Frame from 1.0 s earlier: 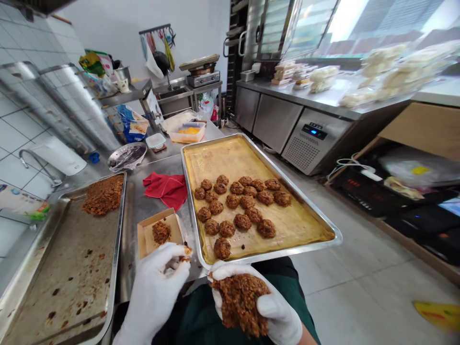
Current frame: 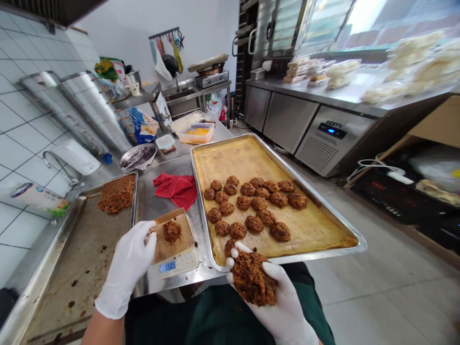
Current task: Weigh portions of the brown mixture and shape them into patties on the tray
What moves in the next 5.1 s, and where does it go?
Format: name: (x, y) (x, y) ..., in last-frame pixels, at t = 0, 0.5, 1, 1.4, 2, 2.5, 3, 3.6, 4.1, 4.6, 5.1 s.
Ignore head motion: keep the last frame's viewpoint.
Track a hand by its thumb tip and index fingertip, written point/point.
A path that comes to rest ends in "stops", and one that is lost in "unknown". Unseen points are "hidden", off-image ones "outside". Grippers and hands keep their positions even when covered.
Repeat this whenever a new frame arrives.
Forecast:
large lump of brown mixture: (253, 278) (266, 240) (263, 239) (262, 239) (262, 238) (263, 240) (263, 240) (310, 283) (338, 286) (321, 299) (283, 295)
small ball of brown mixture: (172, 231) (172, 231) (176, 233) (170, 231) (166, 246) (177, 238) (177, 250) (228, 231) (275, 229) (327, 226) (327, 226)
left hand: (149, 232)/(154, 224) (159, 228)/(163, 218) (178, 235)/(181, 227) (171, 224)/(176, 223) (178, 236)/(175, 228) (171, 230)/(176, 223) (189, 242)/(184, 234) (237, 214)/(234, 222) (300, 212)/(295, 204) (238, 318)/(243, 317) (235, 299)/(246, 298)
right hand: (262, 261)/(246, 246) (276, 229)/(263, 214) (274, 226)/(260, 214) (272, 225)/(260, 213) (271, 225)/(260, 213) (273, 226)/(264, 213) (274, 227)/(261, 215) (324, 263)/(300, 246) (358, 275)/(327, 249) (341, 284)/(310, 260) (304, 272)/(273, 255)

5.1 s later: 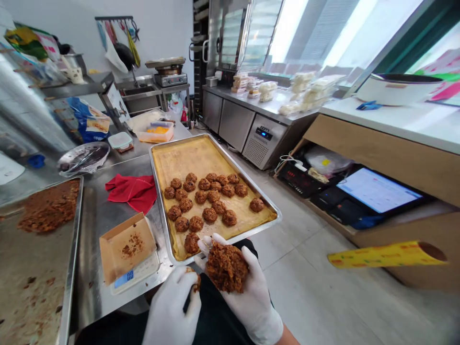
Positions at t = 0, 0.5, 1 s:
large lump of brown mixture: (227, 267) (200, 269) (191, 281)
left hand: (191, 285)/(200, 280) (183, 271)/(179, 245) (184, 270)/(186, 261)
right hand: (241, 244)/(220, 237) (211, 245)/(197, 227) (190, 251)/(184, 246)

